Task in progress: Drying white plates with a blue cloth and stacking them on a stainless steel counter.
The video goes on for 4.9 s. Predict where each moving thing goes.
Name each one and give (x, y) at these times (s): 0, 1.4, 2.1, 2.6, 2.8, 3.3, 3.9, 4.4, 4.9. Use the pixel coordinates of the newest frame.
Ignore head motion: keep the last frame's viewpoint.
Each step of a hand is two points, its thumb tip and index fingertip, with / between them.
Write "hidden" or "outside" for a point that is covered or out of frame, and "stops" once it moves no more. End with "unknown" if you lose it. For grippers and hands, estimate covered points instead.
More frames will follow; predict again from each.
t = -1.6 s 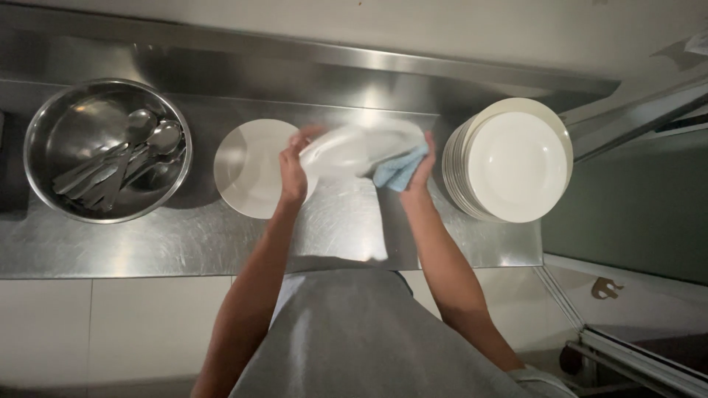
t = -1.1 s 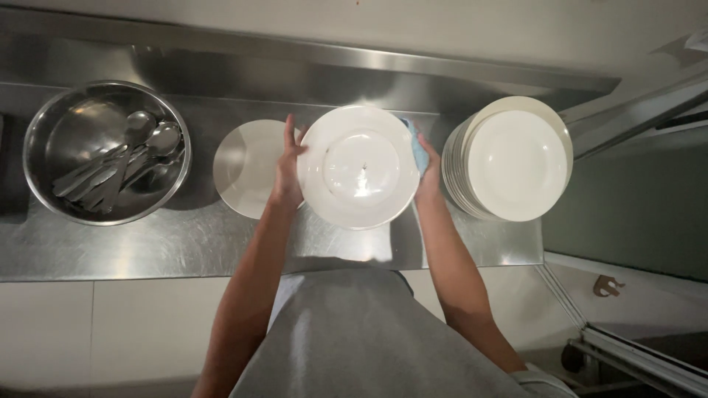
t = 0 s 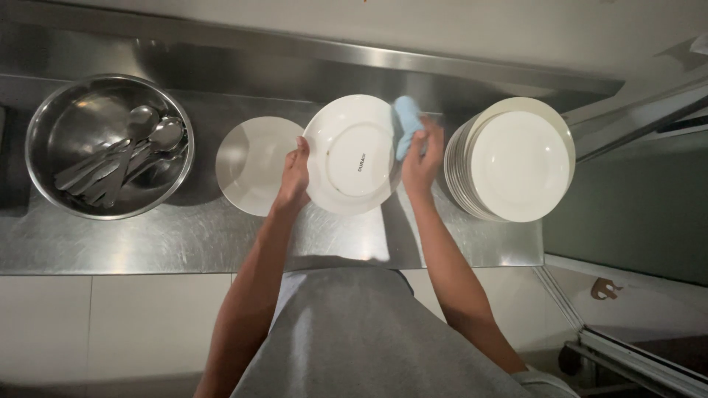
white plate: (352, 154) (356, 166) (361, 151) (359, 150) (362, 152) (366, 158) (348, 137) (360, 170) (352, 176)
blue cloth: (406, 124) (374, 119) (366, 139) (385, 138) (401, 128) (389, 118) (395, 168) (415, 153) (386, 139)
left hand: (299, 140)/(329, 148) (323, 143)/(340, 158) (311, 134)/(333, 151) (306, 133)/(334, 141) (309, 135)/(336, 142) (318, 139)/(340, 151) (283, 133)/(311, 131) (307, 119)/(334, 121) (331, 140)/(330, 162)
right hand: (417, 132)/(419, 121) (363, 129)/(365, 106) (341, 160)/(340, 137) (375, 152)/(377, 144) (379, 131)/(382, 123) (367, 125)/(370, 108) (400, 143)/(412, 137) (410, 136)/(413, 123) (376, 139)/(376, 121)

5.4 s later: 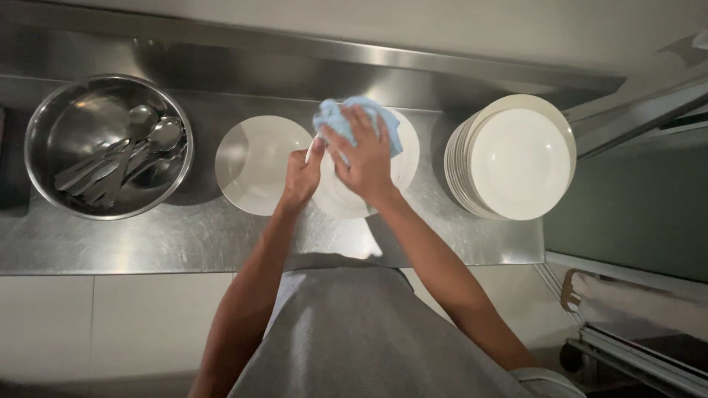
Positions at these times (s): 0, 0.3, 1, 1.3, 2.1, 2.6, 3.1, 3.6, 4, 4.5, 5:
white plate: (362, 161) (353, 151) (344, 139) (343, 143) (332, 154) (299, 163) (275, 166) (271, 162) stops
blue cloth: (356, 124) (374, 110) (370, 152) (398, 140) (369, 118) (340, 115) (315, 110) (315, 112) (309, 113) (327, 116) (378, 161)
left hand: (318, 142)/(330, 159) (299, 136)/(319, 151) (287, 137)/(315, 141) (286, 141)/(314, 147) (269, 153)/(275, 122) (249, 172)/(222, 140) (240, 184)/(218, 163) (238, 173)/(217, 156) (237, 172)/(224, 156) (243, 172)/(216, 152) (329, 161)/(317, 136)
right hand: (330, 150)/(323, 127) (352, 123)/(354, 98) (350, 167)/(356, 142) (399, 135)/(406, 120) (395, 129)/(380, 117) (343, 131)/(348, 114) (312, 115)/(317, 109) (314, 113)/(320, 106) (306, 117)/(311, 110) (324, 119)/(331, 111) (384, 147)/(389, 133)

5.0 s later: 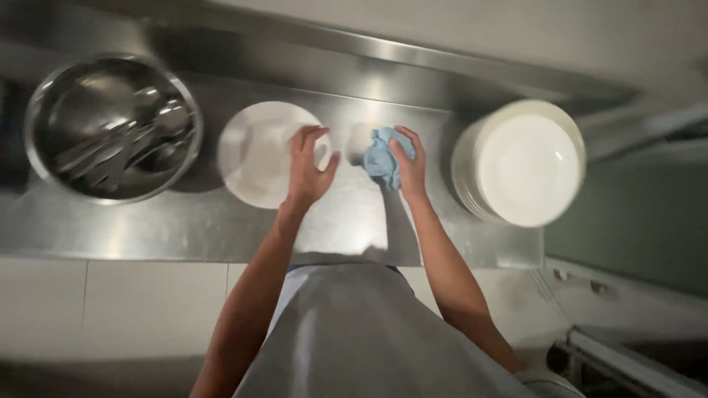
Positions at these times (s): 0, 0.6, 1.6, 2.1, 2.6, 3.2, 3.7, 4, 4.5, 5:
blue cloth: (385, 157) (415, 168) (379, 187) (388, 169) (371, 166) (380, 159) (381, 145) (380, 146) (366, 157) (380, 152)
left hand: (337, 155)/(326, 129) (394, 153)/(397, 144) (406, 173)/(405, 172) (352, 171)/(346, 169) (339, 143)/(344, 146) (316, 137)/(324, 132) (321, 140)/(322, 128) (316, 124)/(310, 138) (311, 128)/(315, 139) (303, 121)/(308, 140)
right hand: (392, 143)/(398, 129) (443, 157)/(423, 152) (404, 181)/(405, 153) (439, 139)/(435, 137) (422, 155)/(422, 144) (440, 155)/(447, 137) (445, 147)/(447, 132) (449, 136)/(450, 132) (432, 156)/(431, 147) (446, 143)/(443, 145)

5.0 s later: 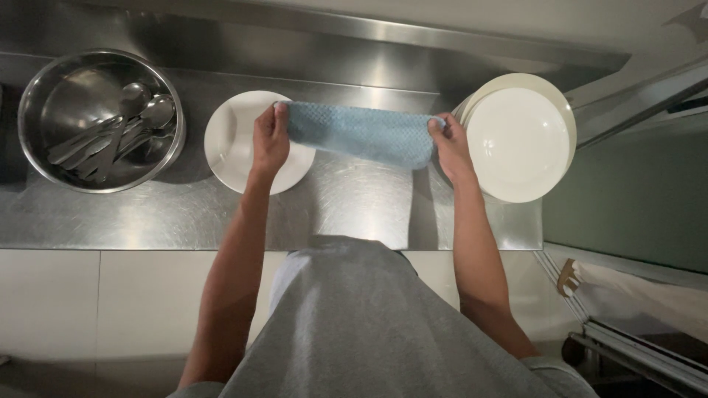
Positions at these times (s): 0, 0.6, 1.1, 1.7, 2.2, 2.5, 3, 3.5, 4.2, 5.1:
blue cloth: (361, 134) (364, 148) (355, 152) (355, 156) (375, 157) (414, 161) (512, 173) (531, 171) (525, 171) (498, 166)
white plate: (517, 145) (517, 145) (517, 145) (517, 145) (517, 145) (517, 145) (517, 145) (517, 145) (506, 161) (476, 160)
left hand: (279, 104)/(287, 124) (322, 121)/(332, 136) (350, 136)/(351, 129) (347, 130)/(346, 127) (356, 126)/(351, 128) (398, 132)/(389, 131) (500, 149)/(484, 141) (522, 154)/(507, 130) (488, 142)/(471, 126) (462, 138)/(437, 129)
right hand: (428, 122)/(427, 124) (398, 126)/(400, 125) (378, 128)/(359, 129) (372, 138)/(370, 128) (405, 137)/(419, 127) (443, 150)/(448, 144) (529, 166)/(546, 156) (554, 162)/(574, 152) (552, 161)/(571, 153) (525, 150)/(541, 142)

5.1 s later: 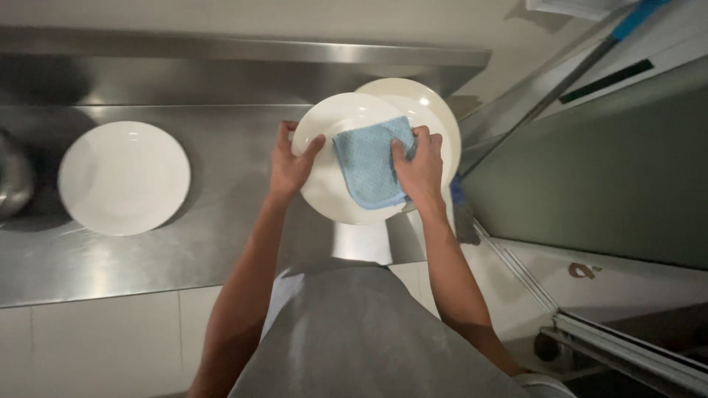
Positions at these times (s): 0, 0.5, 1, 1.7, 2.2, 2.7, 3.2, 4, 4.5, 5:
blue cloth: (373, 161) (290, 164) (230, 160) (200, 159) (200, 127) (211, 135) (212, 181) (205, 162) (238, 132) (211, 188)
white plate: (357, 158) (282, 163) (240, 161) (244, 160) (239, 158) (250, 164) (237, 156) (247, 163) (251, 166) (250, 158)
left hand: (322, 136)/(303, 129) (220, 147)/(243, 149) (168, 156)/(203, 153) (168, 150)/(207, 153) (166, 144)/(203, 150) (177, 147)/(211, 152) (162, 144)/(195, 149) (175, 150)/(205, 162) (183, 152)/(206, 172) (170, 148)/(195, 157)
right hand: (395, 143)/(411, 133) (308, 142)/(325, 129) (221, 167)/(241, 138) (177, 186)/(177, 149) (191, 146)/(180, 108) (199, 154)/(195, 119) (208, 207)/(187, 180) (188, 179)/(181, 155) (227, 140)/(231, 120) (188, 203)/(191, 187)

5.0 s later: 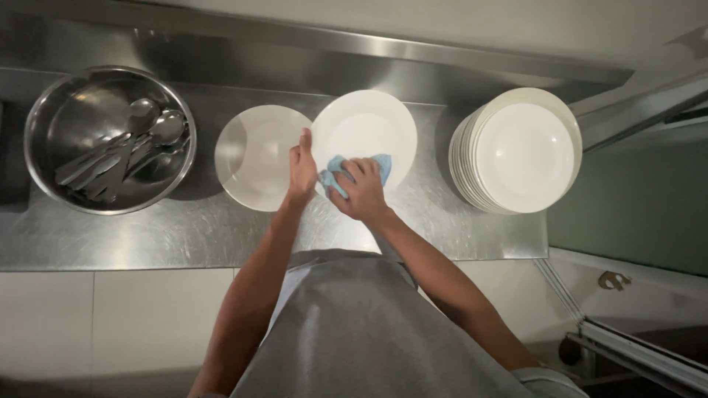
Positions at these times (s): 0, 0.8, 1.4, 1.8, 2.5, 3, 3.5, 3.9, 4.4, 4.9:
blue cloth: (354, 175) (384, 121) (380, 111) (385, 140) (396, 148) (377, 130) (361, 122) (384, 140) (394, 153) (417, 136)
white plate: (363, 148) (359, 149) (359, 153) (340, 134) (350, 165) (363, 166) (361, 159) (334, 139) (350, 133) (367, 155)
left hand: (303, 133)/(314, 143) (308, 124)/(311, 146) (306, 128)/(309, 158) (277, 126)/(298, 152) (319, 111)/(336, 126) (325, 130)/(334, 135) (310, 130)/(320, 137) (276, 131)/(298, 155) (285, 131)/(313, 137) (307, 146)/(299, 117)
right hand: (330, 187)/(336, 172) (366, 125)/(375, 110) (362, 125)/(372, 100) (382, 131)/(407, 119) (386, 141)/(390, 124) (352, 140)/(360, 111) (345, 137)/(344, 106) (379, 140)/(397, 120) (415, 132)/(395, 130) (443, 130)/(426, 131)

